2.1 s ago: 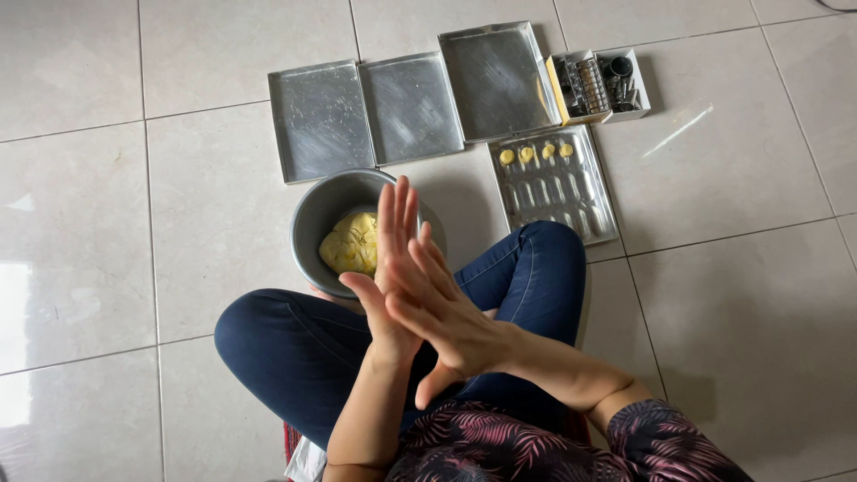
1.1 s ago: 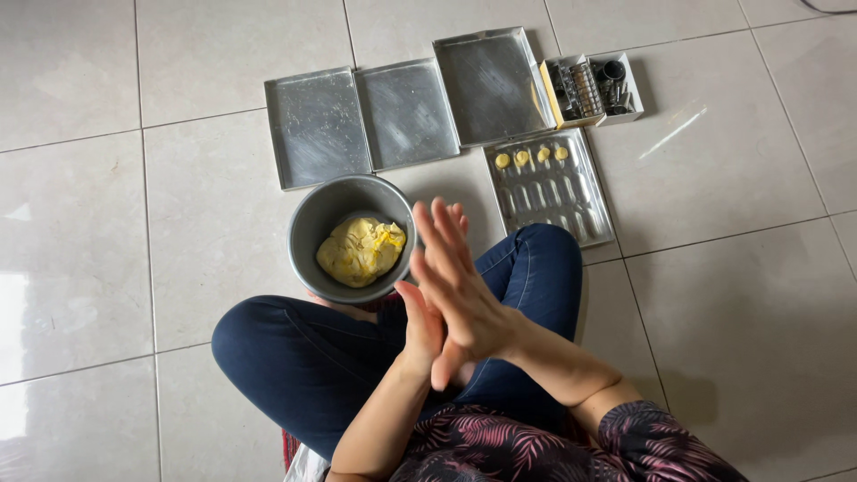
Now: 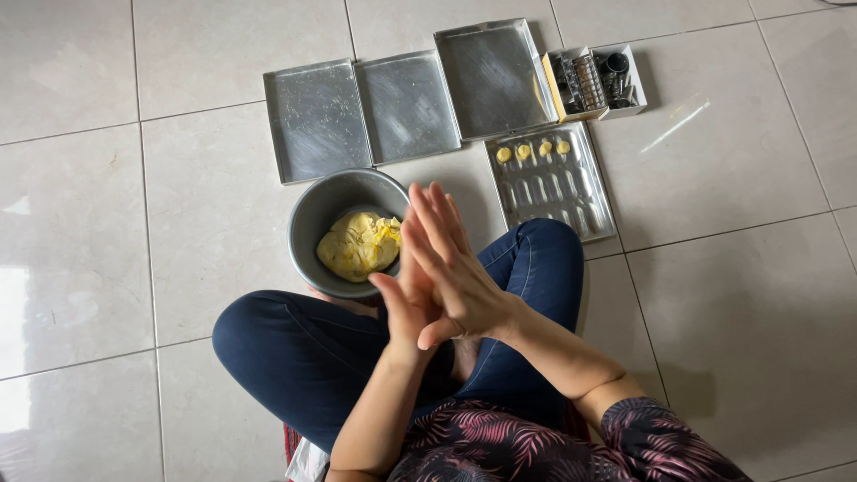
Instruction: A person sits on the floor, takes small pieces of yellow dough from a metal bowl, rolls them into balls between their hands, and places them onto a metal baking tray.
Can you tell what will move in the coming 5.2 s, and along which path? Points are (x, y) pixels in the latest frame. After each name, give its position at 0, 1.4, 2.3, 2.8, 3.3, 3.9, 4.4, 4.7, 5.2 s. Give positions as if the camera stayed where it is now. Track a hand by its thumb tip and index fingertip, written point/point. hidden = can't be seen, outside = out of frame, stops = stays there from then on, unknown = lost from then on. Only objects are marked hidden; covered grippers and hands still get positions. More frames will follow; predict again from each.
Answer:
small yellow dough ball: hidden (447, 260) (511, 177) stops
left hand: (356, 280)/(401, 193) (391, 206)/(455, 173) (346, 224)/(393, 192) (347, 224)/(394, 192) (342, 227)/(389, 194) (318, 225)/(352, 197) (384, 252)/(361, 228) (388, 251)/(360, 215) (395, 246)/(356, 212)
right hand: (419, 370)/(396, 237) (447, 274)/(446, 248) (510, 180)/(507, 171) (521, 191)/(510, 176) (525, 198)/(509, 180) (534, 166)/(531, 146) (384, 231)/(370, 202) (383, 235)/(372, 217) (517, 193)/(514, 161)

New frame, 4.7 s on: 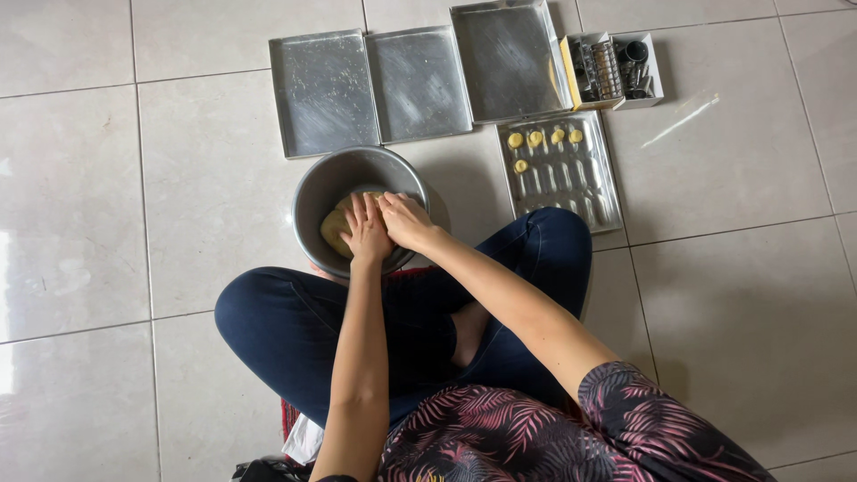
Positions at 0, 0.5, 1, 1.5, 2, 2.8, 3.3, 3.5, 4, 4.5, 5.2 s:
left hand: (393, 235)/(367, 197) (401, 231)/(363, 194) (398, 231)/(361, 195) (397, 233)/(363, 196) (375, 224)/(364, 194) (378, 219)/(364, 193) (392, 221)/(365, 188) (403, 226)/(374, 184) (399, 226)/(379, 189) (393, 220)/(384, 190) (403, 227)/(387, 192)
right hand: (390, 219)/(379, 200) (528, 183)/(527, 150) (540, 191)/(517, 165) (532, 184)/(516, 151) (375, 210)/(366, 197) (389, 216)/(385, 210) (404, 218)/(395, 208) (398, 214)/(396, 210) (392, 212)/(392, 211) (394, 216)/(395, 210) (416, 218)/(411, 203)

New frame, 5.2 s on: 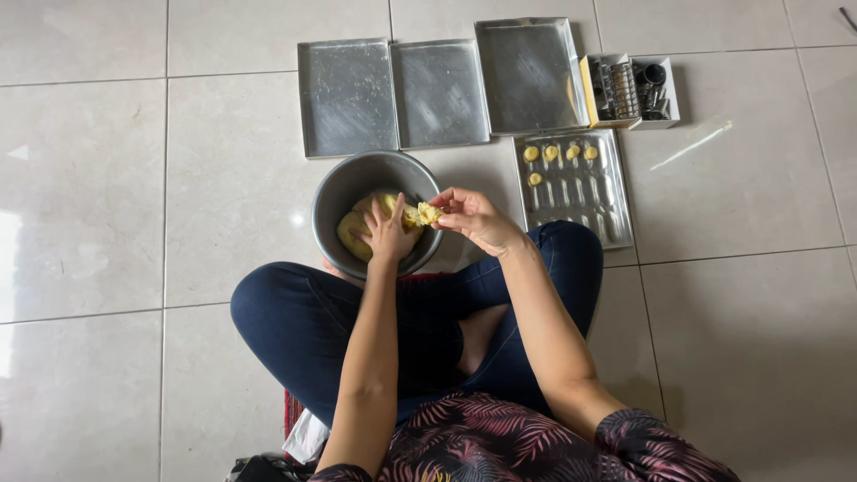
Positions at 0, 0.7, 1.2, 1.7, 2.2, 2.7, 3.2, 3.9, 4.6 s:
small yellow dough ball: (427, 214) hidden hidden hidden hidden hidden (501, 323) (491, 312) hidden
left hand: (417, 231)/(402, 196) (427, 209)/(441, 191) (400, 291)/(436, 199) (442, 305)/(481, 210) (392, 303)/(443, 189) (417, 313)/(449, 193) (448, 315)/(489, 211) (436, 307)/(465, 205) (401, 305)/(437, 186)
right hand: (435, 220)/(431, 205) (444, 271)/(442, 258) (424, 365)/(433, 279) (497, 399)/(486, 261) (462, 443)/(452, 325) (445, 388)/(450, 249) (476, 364)/(525, 237) (493, 376)/(488, 236) (465, 401)/(457, 272)

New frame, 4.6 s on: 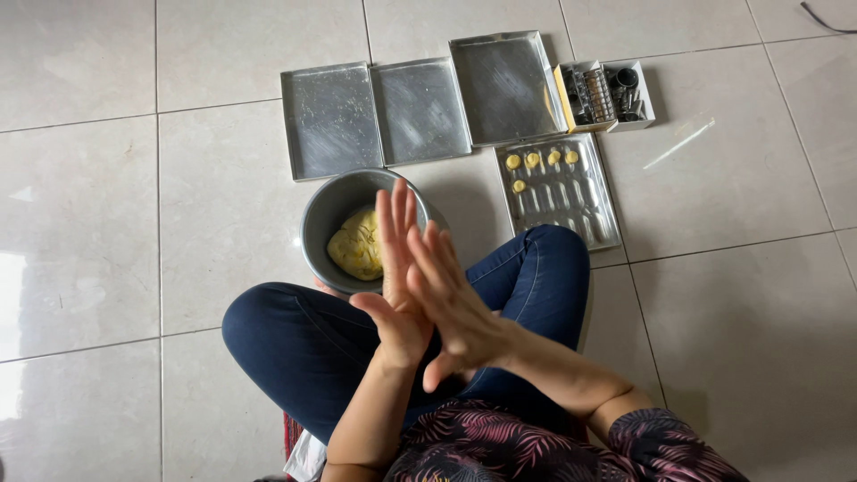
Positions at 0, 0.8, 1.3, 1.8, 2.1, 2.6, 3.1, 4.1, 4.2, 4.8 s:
small yellow dough ball: hidden hidden (460, 310) (456, 309) (454, 308) hidden hidden (473, 305) (470, 303) (454, 290)
left hand: (360, 307)/(397, 194) (346, 310)/(389, 191) (407, 300)/(435, 209) (364, 293)/(405, 192) (401, 294)/(432, 207) (378, 287)/(417, 194) (362, 299)/(387, 190) (420, 304)/(462, 210) (390, 293)/(430, 193) (391, 300)/(423, 198)
right hand: (439, 399)/(420, 274) (418, 391)/(405, 260) (442, 376)/(436, 247) (445, 428)/(423, 294) (450, 388)/(427, 250) (451, 424)/(419, 297) (432, 391)/(415, 269) (501, 363)/(489, 207) (450, 398)/(438, 256) (449, 344)/(448, 210)

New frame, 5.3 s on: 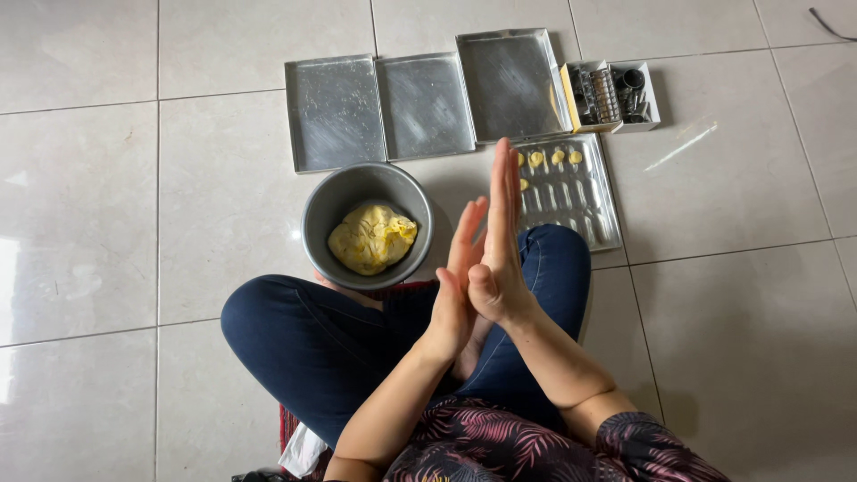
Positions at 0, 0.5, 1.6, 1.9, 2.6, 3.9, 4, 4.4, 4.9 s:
small yellow dough ball: hidden hidden (451, 266) (530, 198) (539, 177) (535, 183) stops
left hand: (429, 271)/(466, 198) (379, 237)/(440, 170) (399, 201)/(466, 164) (405, 204)/(459, 179) (367, 205)/(408, 179) (365, 221)/(353, 197) (375, 236)/(359, 205) (402, 247)/(378, 200) (403, 238)/(377, 202)
right hand: (470, 291)/(486, 160) (417, 382)/(397, 270) (459, 289)/(456, 257) (527, 205)/(536, 186) (539, 180)/(540, 166) (414, 229)/(401, 207) (402, 237)/(398, 214) (399, 232)/(395, 218) (390, 227)/(390, 221)

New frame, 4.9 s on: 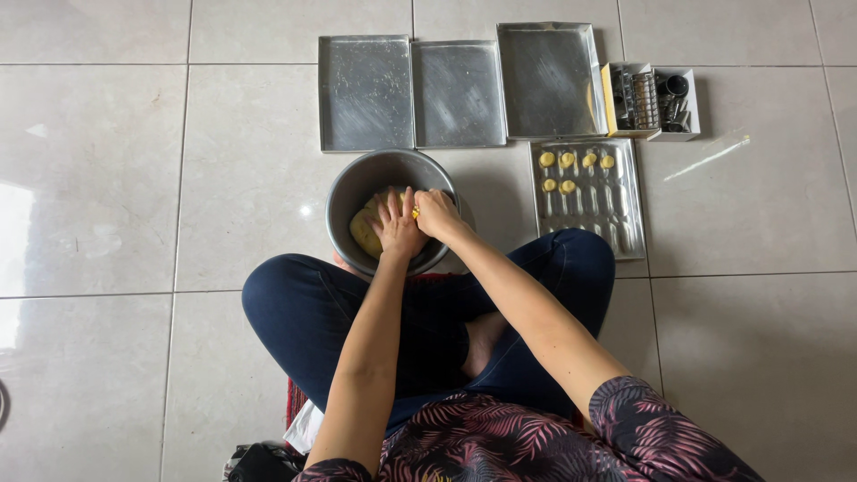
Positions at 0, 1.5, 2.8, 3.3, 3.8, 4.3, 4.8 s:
small yellow dough ball: hidden (450, 223) hidden hidden hidden hidden (507, 312)
left hand: (430, 228)/(408, 188) (432, 187)/(470, 167) (429, 260)/(466, 172) (441, 265)/(481, 183) (443, 262)/(479, 184) (409, 273)/(454, 176) (459, 280)/(497, 189)
right hand: (419, 215)/(419, 209) (454, 232)/(455, 226) (471, 389)/(460, 267) (488, 376)/(487, 231) (482, 419)/(472, 287) (459, 385)/(454, 253) (480, 388)/(490, 241)

